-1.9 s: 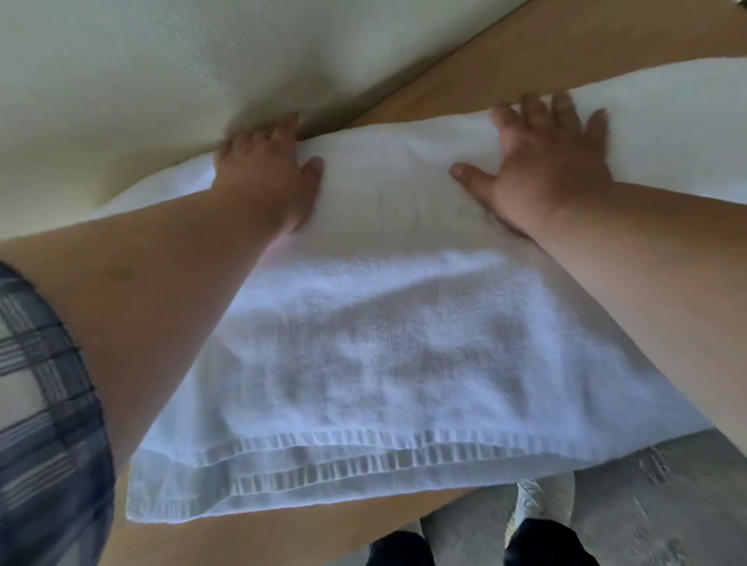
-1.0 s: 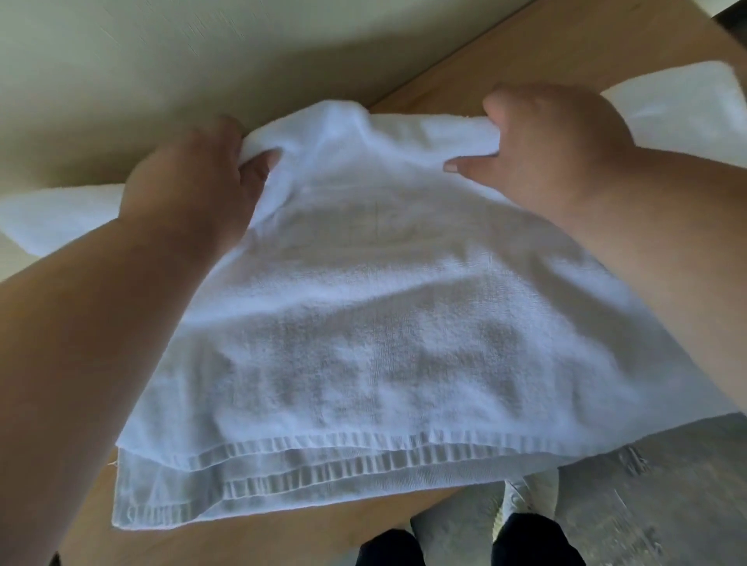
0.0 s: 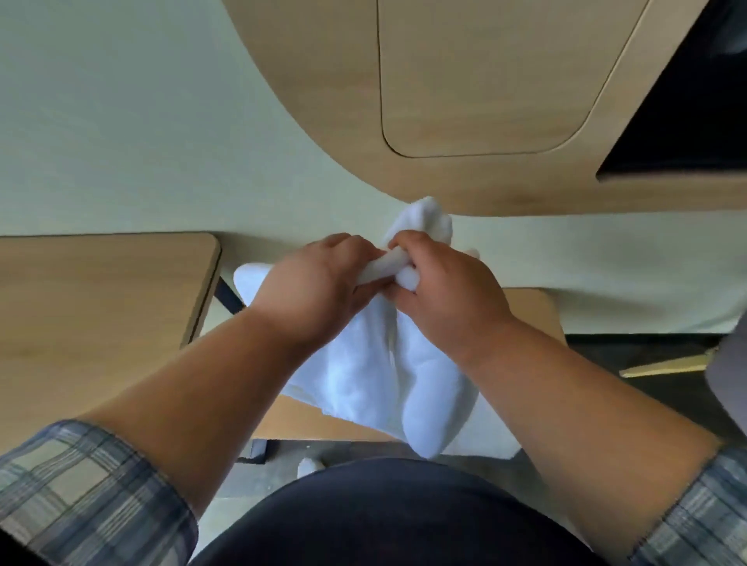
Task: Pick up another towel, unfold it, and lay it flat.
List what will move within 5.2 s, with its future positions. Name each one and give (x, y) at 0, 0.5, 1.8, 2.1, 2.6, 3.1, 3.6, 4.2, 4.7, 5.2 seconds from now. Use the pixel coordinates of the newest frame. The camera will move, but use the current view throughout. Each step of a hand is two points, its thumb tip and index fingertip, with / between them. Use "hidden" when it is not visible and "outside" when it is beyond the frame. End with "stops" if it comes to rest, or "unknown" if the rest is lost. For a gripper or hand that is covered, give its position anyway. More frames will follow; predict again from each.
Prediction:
white hotel towel: (379, 344) (112, 444) outside outside outside outside outside outside outside outside
left hand: (378, 277)/(370, 262) (38, 334)/(34, 300) outside outside outside outside outside outside outside outside
right hand: (379, 280)/(392, 254) (72, 321)/(75, 289) outside outside outside outside outside outside outside outside

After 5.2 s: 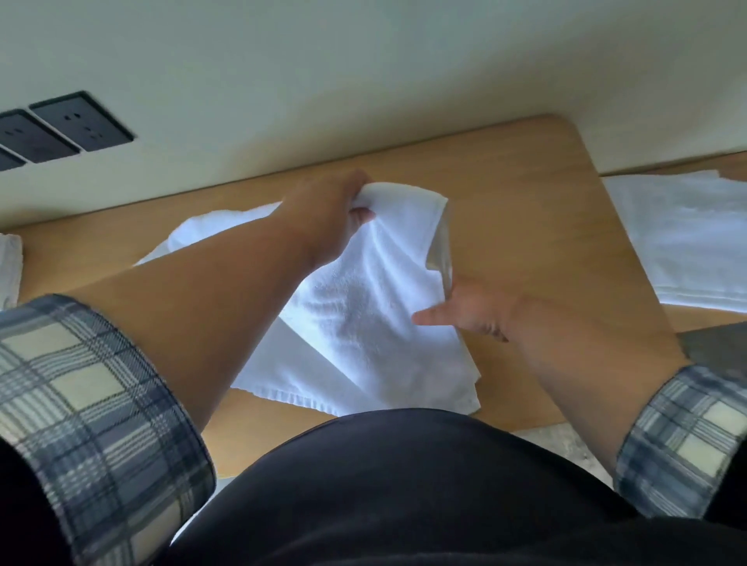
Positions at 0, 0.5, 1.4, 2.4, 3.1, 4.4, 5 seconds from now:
white hotel towel: (327, 303) (303, 298) (286, 303) (199, 315) (167, 334) (143, 363) (166, 324)
left hand: (372, 205)/(371, 193) (413, 360)/(425, 321) (147, 369)/(124, 353) (75, 359)/(79, 352) (75, 401)/(91, 411) (66, 398)/(83, 409) (83, 407)/(72, 423)
right hand: (409, 316)/(405, 287) (470, 314)/(477, 313) (234, 366)/(233, 330) (143, 427)/(163, 373) (77, 334)/(87, 327) (76, 277)/(74, 268) (114, 416)/(99, 389)

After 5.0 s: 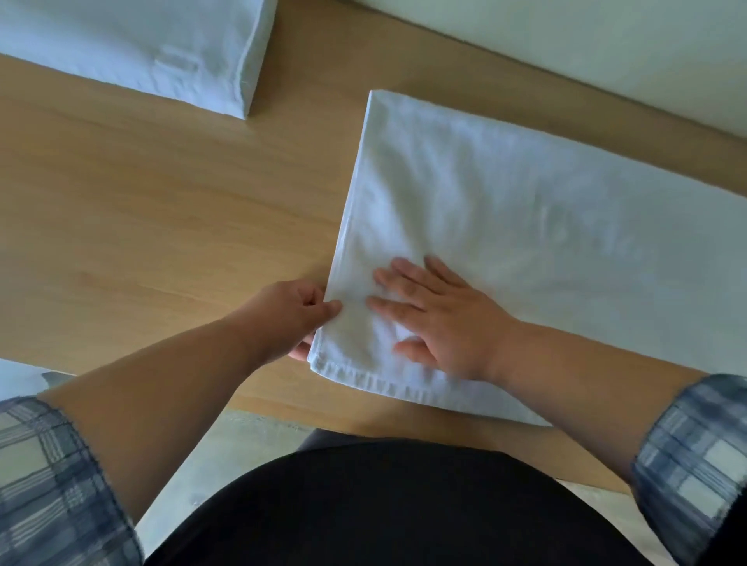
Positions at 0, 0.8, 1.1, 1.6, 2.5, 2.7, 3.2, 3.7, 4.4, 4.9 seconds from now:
white hotel towel: (572, 274) (574, 280) (571, 273) (588, 284) (603, 283) (585, 276) (598, 289) (609, 290) (611, 286) (608, 282)
left hand: (337, 305)/(320, 320) (474, 290)/(495, 243) (406, 152)/(386, 98) (421, 127)/(401, 80) (539, 266)/(556, 198) (587, 269)/(592, 210) (577, 276)/(578, 226) (573, 276)/(577, 222) (590, 280)/(574, 223) (607, 285)/(593, 223)
right hand: (398, 342)/(376, 295) (477, 277)/(496, 232) (480, 275)/(514, 224) (483, 273)/(510, 229) (598, 233)/(578, 213) (632, 262)/(611, 238) (646, 217)/(669, 175) (663, 227)/(685, 186) (745, 243)/outside (692, 242)/(721, 209)

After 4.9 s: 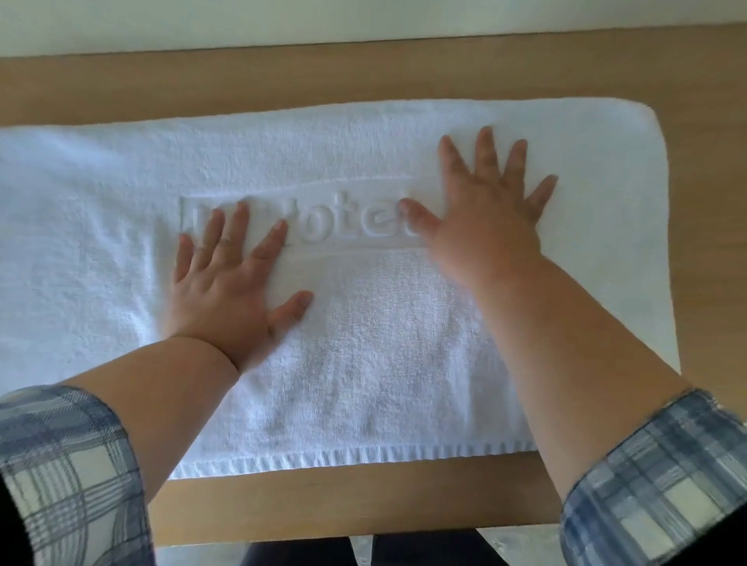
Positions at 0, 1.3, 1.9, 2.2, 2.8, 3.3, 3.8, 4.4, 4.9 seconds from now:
white hotel towel: (321, 280) (328, 278) (356, 289) (352, 295) (286, 279) (307, 295) (404, 329) (385, 320) (306, 412)
left hand: (305, 287)/(275, 216) (303, 286)/(274, 217) (440, 344)/(447, 282) (439, 344)/(441, 283) (399, 410)/(428, 353) (479, 457)/(499, 383) (650, 385)/(656, 354) (725, 408)/(719, 465) (587, 543)/(569, 538)
right hand: (405, 198)/(450, 139) (437, 323)/(483, 257) (492, 312)/(529, 250) (556, 277)/(596, 226) (624, 345)/(683, 318) (648, 333)/(629, 342) (657, 313)/(645, 329) (657, 115)/(653, 140) outside/(558, 19)

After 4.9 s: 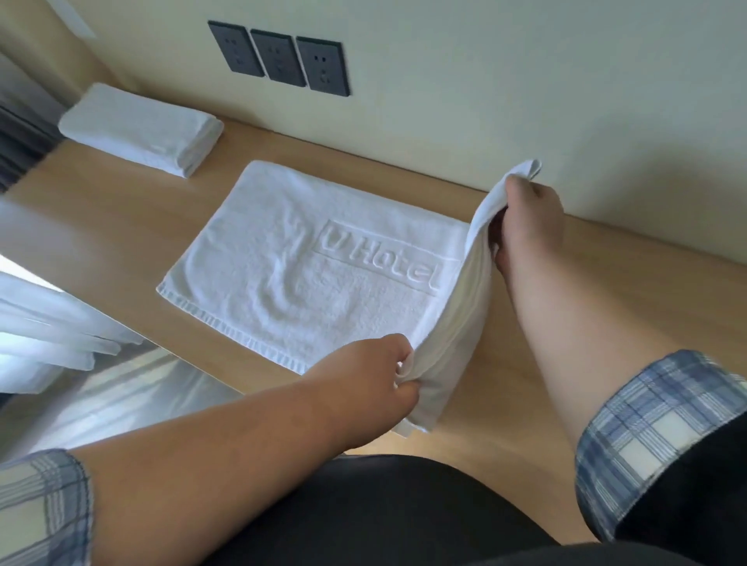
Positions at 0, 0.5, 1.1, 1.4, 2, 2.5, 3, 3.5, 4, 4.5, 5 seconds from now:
white hotel towel: (344, 286) (215, 239) (240, 251) (244, 248) (270, 244) (272, 233) (277, 241) (279, 246) (267, 241) (275, 241) (285, 245)
left hand: (420, 382)/(414, 376) (181, 288)/(212, 281) (155, 264)/(166, 270) (165, 278)/(168, 259) (241, 265)/(247, 246) (193, 288)/(191, 309) (187, 291)/(194, 301) (195, 300)/(192, 324) (261, 306)/(274, 285) (248, 337)/(239, 283) (292, 257)/(299, 224)
right hand: (510, 185)/(505, 200) (301, 91)/(307, 103) (238, 161)/(245, 166) (236, 169)/(247, 160) (307, 252)/(326, 238) (378, 263)/(392, 277) (387, 281)/(386, 291) (378, 281)/(385, 302) (310, 294)/(304, 280) (288, 334)/(302, 280) (298, 284)/(316, 246)

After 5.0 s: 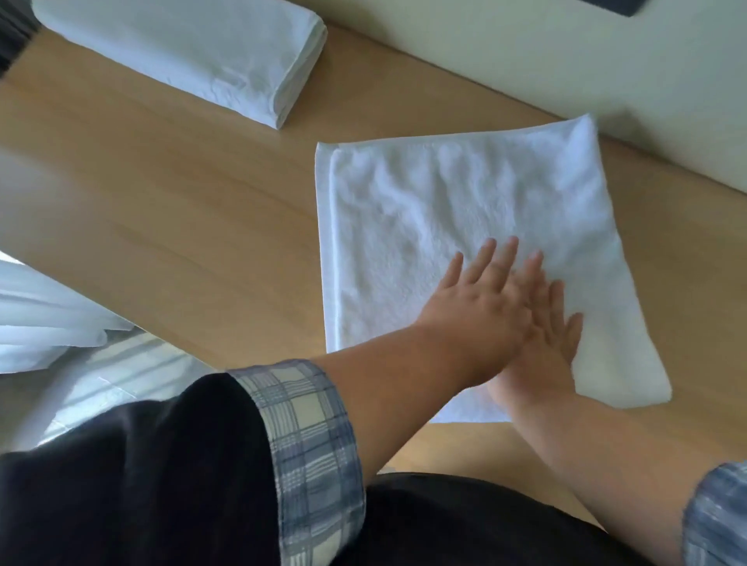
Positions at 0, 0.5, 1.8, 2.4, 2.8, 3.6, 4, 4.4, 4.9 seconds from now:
white hotel towel: (479, 268) (476, 267) (461, 272) (463, 278) (468, 278) (450, 260) (454, 277) (453, 291) (456, 300)
left hand: (518, 305)/(528, 248) (412, 207)/(396, 160) (463, 262)/(469, 213) (454, 270)/(463, 223) (457, 267)/(465, 218) (462, 261)/(473, 212) (408, 404)/(466, 375) (316, 336)/(380, 329) (306, 323)/(376, 302)
right hand: (487, 323)/(525, 272) (489, 315)/(521, 273) (482, 318)/(511, 275) (503, 200)/(536, 165) (489, 170)/(519, 137) (572, 361)/(621, 328) (524, 388)/(591, 368) (483, 443)/(524, 393) (517, 470)/(530, 432)

